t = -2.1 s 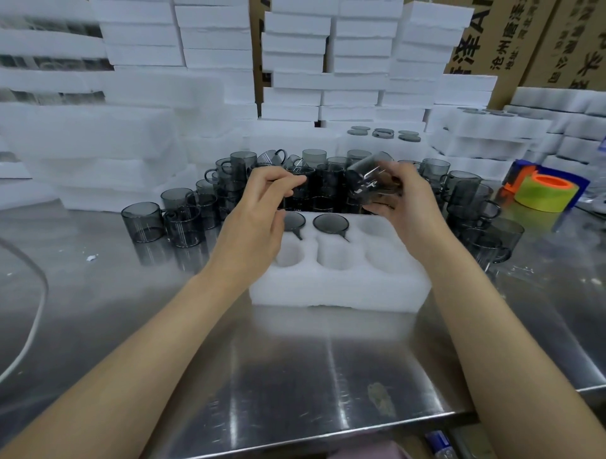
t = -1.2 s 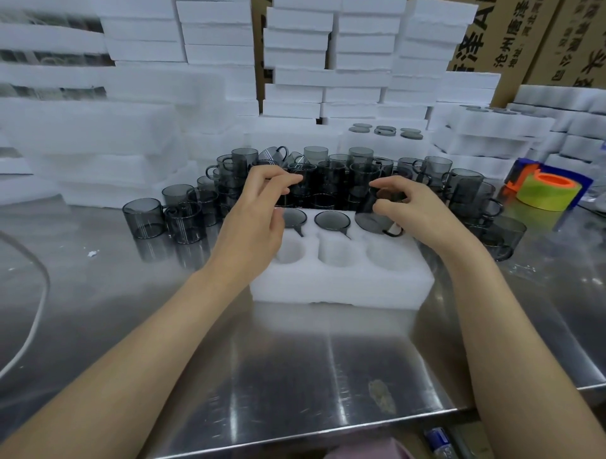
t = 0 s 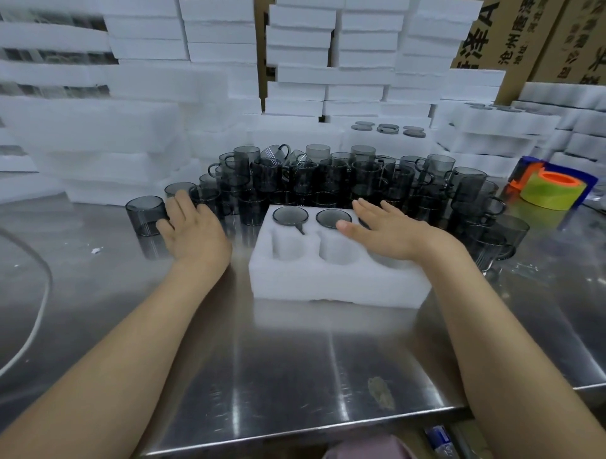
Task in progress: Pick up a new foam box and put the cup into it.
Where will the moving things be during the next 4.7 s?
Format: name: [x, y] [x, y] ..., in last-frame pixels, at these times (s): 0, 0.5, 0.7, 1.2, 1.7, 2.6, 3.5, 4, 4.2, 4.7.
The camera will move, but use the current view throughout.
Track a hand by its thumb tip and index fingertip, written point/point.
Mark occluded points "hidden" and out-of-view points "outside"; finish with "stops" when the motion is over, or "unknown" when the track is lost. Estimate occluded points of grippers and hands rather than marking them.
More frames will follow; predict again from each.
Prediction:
smoky glass cup: [186, 218] [229, 184] [262, 183] [288, 213] [290, 234] [286, 235] [287, 241] [294, 249] [294, 250] [285, 244]
left hand: [210, 231]/[200, 218] [233, 194]/[241, 186] [256, 196]/[264, 191] [302, 226]/[290, 167] [297, 262]/[296, 227] [290, 262]/[294, 216] [304, 239]/[287, 251] [321, 253]/[324, 222] [326, 259]/[318, 213] [186, 206]/[164, 175]

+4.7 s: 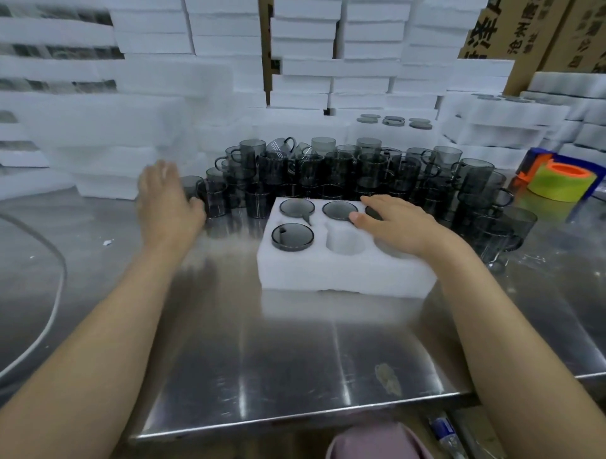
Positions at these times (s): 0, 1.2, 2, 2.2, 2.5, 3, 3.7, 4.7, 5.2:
smoky glass cup: [159, 197] [332, 205] [368, 179] [362, 185] [364, 195] [346, 220] [342, 233] [343, 240] [343, 240]
smoky glass cup: [215, 197] [215, 197] [215, 197] [215, 197] [215, 197] [215, 197] [215, 197] [214, 197] [306, 171]
left hand: [195, 198]/[172, 168] [328, 234]/[313, 140] [287, 242]/[295, 209] [308, 223]/[291, 205] [317, 236]/[286, 200] [316, 233]/[285, 198] [315, 234]/[287, 199] [233, 214]/[228, 182] [283, 182]/[305, 153]
right hand: [351, 211]/[360, 193] [328, 231]/[317, 167] [353, 191]/[368, 154] [351, 196]/[361, 163] [349, 178]/[362, 179] [329, 204]/[330, 192] [322, 237]/[325, 221] [378, 160]/[344, 198] [364, 202]/[352, 159]

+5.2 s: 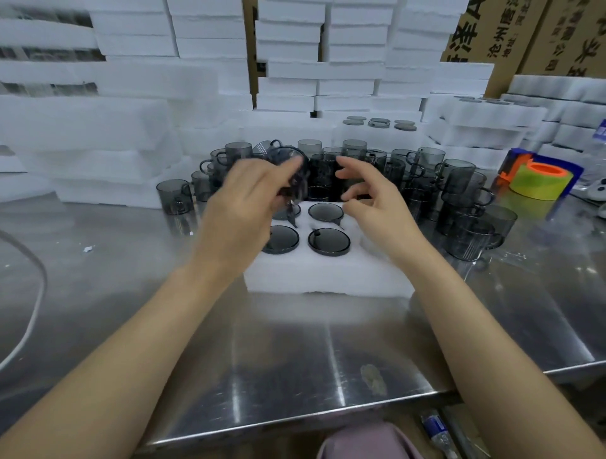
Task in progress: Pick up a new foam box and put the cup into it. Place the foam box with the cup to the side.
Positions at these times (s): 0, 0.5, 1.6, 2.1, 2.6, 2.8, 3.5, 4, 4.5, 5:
white foam tray: [330, 256] [330, 256] [330, 256] [330, 256] [330, 256] [330, 256] [330, 256] [330, 255] [370, 178] [391, 102]
smoky glass cup: [364, 211] [364, 211] [364, 211] [364, 211] [364, 211] [364, 211] [364, 211] [364, 211] [417, 133] hidden
smoky glass cup: [280, 239] [280, 239] [280, 239] [280, 239] [280, 239] [280, 239] [280, 239] [280, 239] [314, 165] [366, 91]
smoky glass cup: [329, 241] [329, 241] [329, 241] [329, 241] [329, 241] [329, 241] [329, 241] [329, 241] [379, 176] [394, 86]
smoky glass cup: [288, 173] [324, 201] [376, 227] [374, 234] [372, 241] [372, 241] [376, 245] [376, 245] [445, 181] [417, 142]
left hand: [267, 184]/[287, 155] [283, 204]/[304, 159] [259, 201]/[266, 191] [254, 197]/[267, 200] [258, 203]/[262, 193] [263, 212]/[263, 205] [265, 213]/[269, 211] [262, 212]/[268, 214] [267, 211]/[272, 200] [307, 207]/[309, 215]
right hand: [348, 203]/[335, 160] [323, 230]/[319, 178] [362, 204]/[366, 204] [356, 225]/[356, 214] [344, 236]/[352, 202] [344, 239]/[353, 203] [375, 237]/[381, 250] [348, 289]/[350, 245] [407, 212]/[406, 191] [413, 98]/[407, 86]

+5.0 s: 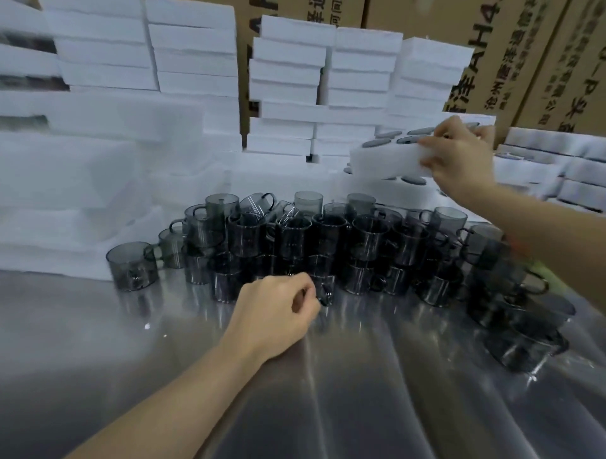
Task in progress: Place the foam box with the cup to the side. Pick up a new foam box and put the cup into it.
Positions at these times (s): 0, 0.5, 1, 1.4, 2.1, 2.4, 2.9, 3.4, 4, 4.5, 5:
white foam tray: [407, 157] [389, 162] [395, 164] stops
white foam tray: [287, 167] [287, 167] [287, 167] [261, 166] outside outside [382, 415] [372, 385] stops
smoky glass cup: [377, 143] [362, 145] [360, 145] [360, 145] hidden hidden hidden hidden hidden hidden hidden
smoky glass cup: [410, 140] [391, 148] [388, 149] [388, 149] hidden hidden hidden hidden hidden hidden hidden
smoky glass cup: [481, 237] [436, 187] [407, 155] [407, 155] hidden hidden hidden hidden hidden hidden hidden
smoky glass cup: [524, 343] [524, 343] [524, 343] [524, 343] [524, 343] [524, 343] [524, 343] [328, 230] [304, 292] [305, 298] [309, 307]
left hand: [310, 293]/[311, 300] [312, 293]/[310, 303] [312, 292]/[312, 302] [310, 289]/[322, 290] [195, 290]/[208, 284] [194, 289]/[209, 279] [266, 308]/[275, 284] [272, 308]/[288, 292] [286, 306]/[287, 275] [276, 291]/[286, 264] [276, 298]/[296, 269]
right hand: [432, 154]/[424, 140] [424, 166]/[410, 155] [307, 170]/[292, 164] [306, 166]/[287, 161] [460, 456]/[405, 406] [439, 405]/[381, 356] [524, 353]/[522, 337] [327, 236]/[333, 215] [326, 266]/[306, 257] [329, 258]/[324, 267] [326, 295]/[326, 305]

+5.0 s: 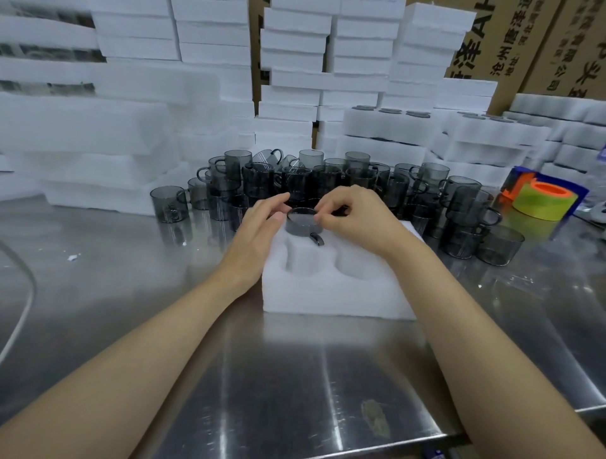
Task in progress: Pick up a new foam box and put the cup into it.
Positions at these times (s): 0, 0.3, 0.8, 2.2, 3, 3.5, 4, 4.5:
smoky glass cup: [470, 207] [470, 207] [473, 201] [352, 217] [349, 230] stops
smoky glass cup: [461, 239] [461, 239] [461, 239] [461, 239] [461, 239] [461, 232] [432, 193] [381, 187]
left hand: [279, 212]/[295, 196] [281, 213]/[305, 214] [283, 214]/[307, 216] stops
right hand: [317, 216]/[318, 224] [321, 214]/[322, 219] [462, 211]/[465, 199] [335, 213]/[342, 189] [368, 193]/[364, 206] [452, 237]/[448, 239] [416, 167]/[437, 196] [390, 195]/[383, 188]

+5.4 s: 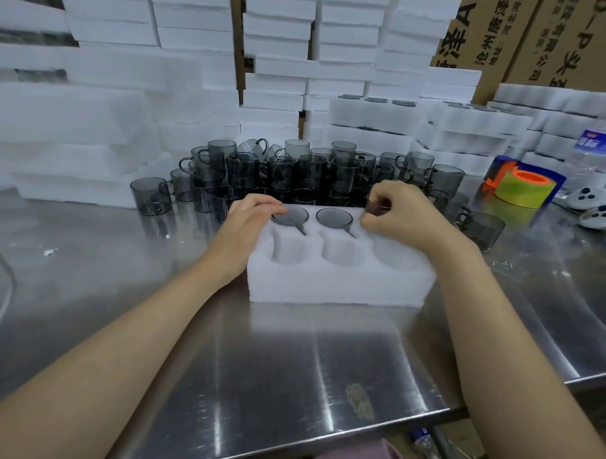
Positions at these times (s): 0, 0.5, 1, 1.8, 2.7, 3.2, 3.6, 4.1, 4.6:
smoky glass cup: [483, 231] [483, 231] [474, 229] [294, 162] [285, 237] [285, 242] [286, 247] [280, 252] [288, 248]
left hand: [266, 206]/[294, 211] [266, 206]/[293, 211] [266, 206]/[294, 211] [268, 215]/[287, 192] [262, 226]/[285, 205] [266, 213]/[289, 213] [276, 225]/[291, 212] [273, 229]/[293, 205] [293, 239]/[295, 196]
right hand: [363, 216]/[374, 215] [341, 214]/[345, 198] [457, 222]/[474, 219] [310, 187]/[305, 171] [273, 228]/[281, 230] [268, 237]/[286, 247] [270, 233]/[275, 244] [263, 241]/[258, 210] [417, 217]/[412, 203]

